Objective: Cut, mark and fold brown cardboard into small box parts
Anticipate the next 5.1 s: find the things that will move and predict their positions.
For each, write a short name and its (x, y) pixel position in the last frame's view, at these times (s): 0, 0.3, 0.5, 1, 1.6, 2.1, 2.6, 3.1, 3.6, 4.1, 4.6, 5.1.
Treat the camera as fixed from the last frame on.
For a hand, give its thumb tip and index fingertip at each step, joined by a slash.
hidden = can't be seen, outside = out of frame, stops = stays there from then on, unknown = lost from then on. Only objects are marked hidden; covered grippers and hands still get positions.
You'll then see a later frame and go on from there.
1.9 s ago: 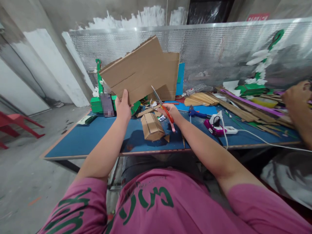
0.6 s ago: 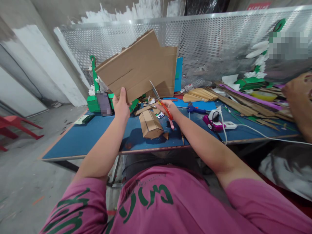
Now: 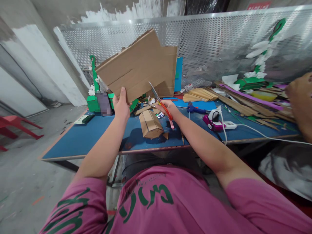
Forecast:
large brown cardboard sheet: (134, 66) (134, 66) (134, 66) (135, 67) (135, 67) (134, 66) (131, 70) (132, 72) (133, 68) (139, 72) stops
left hand: (123, 88)/(122, 87) (123, 88)/(122, 87) (123, 88)/(122, 87) (124, 88)/(123, 87) (124, 88)/(124, 88) (124, 87)/(123, 87) (122, 86)/(122, 84) (123, 87)/(121, 85) (123, 87)/(118, 82) (130, 89)/(124, 84) stops

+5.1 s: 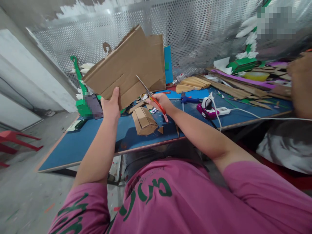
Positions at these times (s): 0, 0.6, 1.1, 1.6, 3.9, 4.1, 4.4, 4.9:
large brown cardboard sheet: (124, 68) (124, 68) (123, 66) (122, 70) (128, 75) (127, 75) (128, 73) (126, 72)
left hand: (117, 88)/(109, 83) (117, 89)/(111, 84) (115, 89)/(110, 83) (108, 86)/(108, 82) (115, 87)/(113, 85) (114, 87)/(111, 85) (114, 87)/(110, 83) (112, 87)/(109, 83)

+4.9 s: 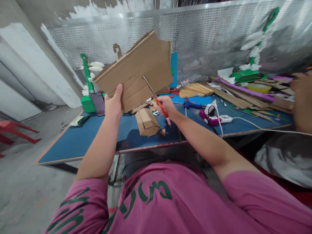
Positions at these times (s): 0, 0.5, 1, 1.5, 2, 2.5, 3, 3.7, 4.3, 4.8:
large brown cardboard sheet: (135, 73) (135, 74) (139, 75) (141, 77) (139, 75) (138, 74) (140, 75) (141, 73) stops
left hand: (121, 86)/(118, 83) (121, 87)/(118, 83) (122, 87)/(121, 84) (125, 88)/(124, 85) (121, 87)/(120, 82) (121, 86)/(119, 83) (125, 88)/(123, 84) stops

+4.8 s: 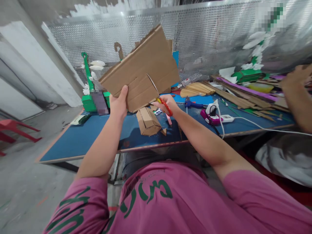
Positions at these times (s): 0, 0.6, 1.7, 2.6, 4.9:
large brown cardboard sheet: (142, 70) (141, 72) (145, 73) (145, 72) (149, 79)
red-handled scissors: (161, 99) (160, 99) (162, 99) (162, 100) (173, 90)
right hand: (150, 104)/(160, 107) (150, 104)/(160, 106) (153, 103)/(159, 105) (156, 101)/(162, 105) (157, 92)/(159, 94)

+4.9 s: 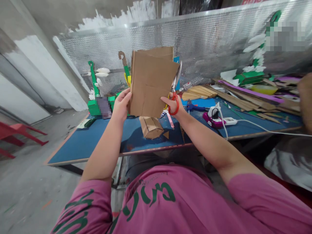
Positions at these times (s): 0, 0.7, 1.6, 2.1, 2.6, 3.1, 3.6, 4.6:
large brown cardboard sheet: (151, 84) (135, 90) (136, 87) (137, 85) (140, 84) (142, 83) (145, 82) (145, 82)
red-handled scissors: (174, 94) (174, 101) (178, 104) (182, 107) stops
pink utility knife: (170, 120) (170, 120) (167, 109) (161, 99) (159, 104) (158, 104) (161, 105) (160, 106)
left hand: (131, 93)/(131, 90) (129, 94)/(130, 93) (128, 94)/(127, 92) (134, 97)/(130, 89) (140, 99)/(134, 90) (144, 100)/(137, 92) (147, 102)/(139, 92) (148, 101)/(142, 98)
right hand: (159, 97)/(161, 98) (174, 107)/(177, 105) (162, 104)/(164, 103) (163, 97)/(160, 95) (158, 104)/(155, 102) (157, 105)/(150, 99) (152, 104)/(148, 99) (152, 104)/(147, 102)

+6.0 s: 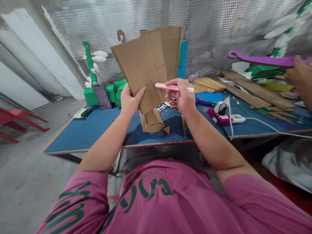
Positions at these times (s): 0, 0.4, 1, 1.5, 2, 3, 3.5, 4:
pink utility knife: (174, 88) (179, 76) (183, 79) (181, 79) (188, 78) (167, 97) (162, 94) (162, 93)
left hand: (145, 90)/(139, 84) (143, 89)/(138, 84) (143, 89)/(138, 85) (143, 89)/(137, 85) (144, 89)/(138, 85) (140, 87)/(139, 86) (147, 91)/(142, 88) (148, 92)/(144, 89)
right hand: (179, 79)/(167, 85) (179, 74)/(174, 74) (183, 70)/(178, 77) (175, 79)/(177, 69) (193, 69)/(178, 75) (160, 99)/(160, 98) (154, 96)/(152, 95) (155, 95)/(153, 93)

